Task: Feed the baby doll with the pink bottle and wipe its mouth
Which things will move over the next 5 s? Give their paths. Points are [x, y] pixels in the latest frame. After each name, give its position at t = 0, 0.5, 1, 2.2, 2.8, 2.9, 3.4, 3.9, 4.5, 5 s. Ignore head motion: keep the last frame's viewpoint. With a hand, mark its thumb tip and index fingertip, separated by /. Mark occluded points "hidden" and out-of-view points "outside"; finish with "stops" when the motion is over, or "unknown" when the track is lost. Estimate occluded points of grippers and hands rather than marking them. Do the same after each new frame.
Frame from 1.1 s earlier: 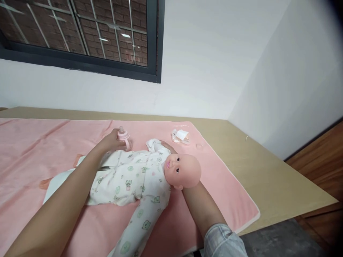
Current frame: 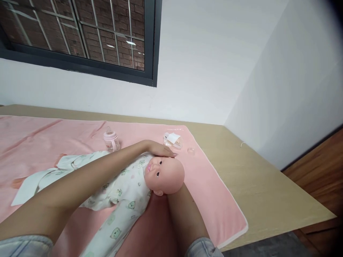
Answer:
baby doll in white pajamas: [117, 186] [119, 187] [120, 187] [102, 173] stops
white tissue: [173, 138] [173, 138] [173, 138] [175, 142] [155, 164] [151, 165] [144, 161] [138, 154] [152, 172] [153, 176]

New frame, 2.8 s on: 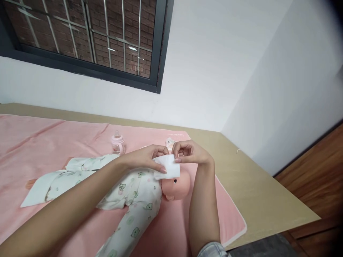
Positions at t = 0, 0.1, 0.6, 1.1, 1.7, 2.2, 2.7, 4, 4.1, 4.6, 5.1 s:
white tissue: [167, 167] [164, 168] [158, 164] [152, 157] [162, 175] [163, 178] [162, 174] [164, 169] [164, 168] [165, 167] [166, 172]
left hand: [167, 172]/[167, 162] [165, 174]/[163, 165] [157, 171]/[154, 169] [156, 160]/[155, 160] [164, 174]/[154, 176] [162, 174]/[154, 176] [160, 171]/[155, 174] [157, 169]/[166, 172] [157, 168]/[165, 172] [155, 166]/[164, 172] [156, 168]/[165, 175]
right hand: [176, 164]/[177, 159] [174, 167]/[176, 160] [167, 162]/[167, 159] [169, 155]/[162, 154] [174, 156]/[171, 155] stops

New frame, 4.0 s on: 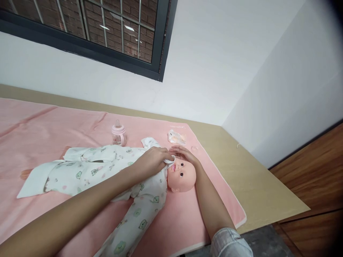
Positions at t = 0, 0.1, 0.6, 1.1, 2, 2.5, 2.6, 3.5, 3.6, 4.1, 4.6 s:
white tissue: [169, 161] [170, 161] [170, 160] [172, 165] [172, 167] [169, 168] [169, 168] [168, 165] [168, 165] [168, 163] [170, 161]
left hand: [163, 161]/[171, 165] [162, 161]/[171, 165] [160, 159]/[169, 164] [161, 161]/[171, 168] [161, 163]/[170, 170] [163, 167]/[168, 172] [164, 168]/[169, 173] [166, 167]/[169, 169] [167, 166]/[169, 168] [167, 163]/[167, 166] [168, 161]/[168, 165]

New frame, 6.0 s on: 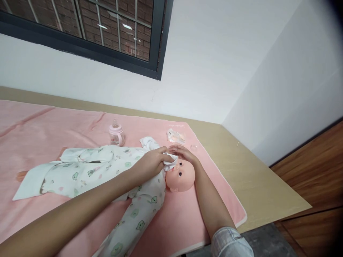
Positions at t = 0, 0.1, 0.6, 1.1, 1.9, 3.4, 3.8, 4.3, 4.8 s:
white tissue: [171, 161] [171, 161] [171, 164] [170, 163] [154, 143] [177, 135] stops
left hand: [159, 161]/[172, 167] [159, 162]/[172, 167] [162, 163]/[171, 169] [163, 162]/[173, 169] [150, 142]/[155, 143] [109, 116]/[111, 115] [113, 132]/[108, 118] [117, 139]/[114, 121] [117, 140]/[117, 128]
right hand: [174, 150]/[171, 147] [174, 149]/[171, 147] [174, 149]/[171, 147] [174, 149]/[171, 147] [164, 146]/[159, 149] [183, 135]/[183, 130] [195, 143]/[195, 139] [192, 149]/[197, 142] [192, 149]/[197, 143]

